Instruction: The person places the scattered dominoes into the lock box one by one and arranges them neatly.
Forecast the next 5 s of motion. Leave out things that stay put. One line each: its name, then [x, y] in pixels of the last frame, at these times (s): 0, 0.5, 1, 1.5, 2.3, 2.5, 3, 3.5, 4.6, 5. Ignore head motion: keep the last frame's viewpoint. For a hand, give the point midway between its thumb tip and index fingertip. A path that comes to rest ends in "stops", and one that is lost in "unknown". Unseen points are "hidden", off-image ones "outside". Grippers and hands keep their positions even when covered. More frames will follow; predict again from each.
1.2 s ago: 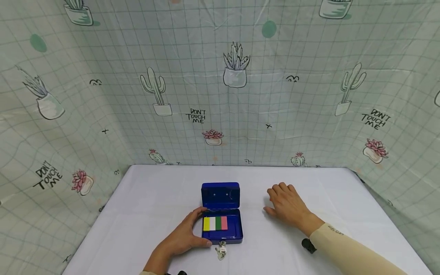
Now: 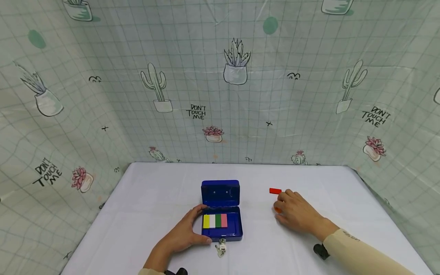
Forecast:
orange domino: [277, 209] [284, 208] [282, 208] [276, 205] [257, 203] [249, 206] [231, 215] [230, 219] stops
right hand: [277, 211] [286, 208] [284, 208] [278, 204] [260, 202] [252, 204] [235, 214] [233, 218] stops

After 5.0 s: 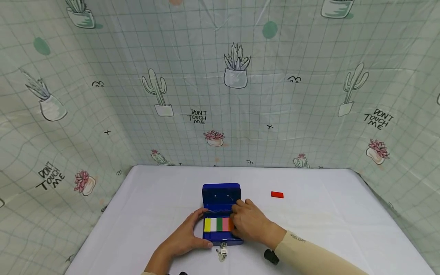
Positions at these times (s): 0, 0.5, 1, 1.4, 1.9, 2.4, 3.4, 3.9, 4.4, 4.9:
red domino: [277, 195] [277, 195] [275, 195] [274, 194] [273, 205] [277, 205] [272, 203] [259, 206] [238, 216] [235, 223]
right hand: [234, 224] [234, 220] [260, 199] [273, 198] [273, 207] [281, 206] [276, 202] [263, 205] [243, 215] [239, 219]

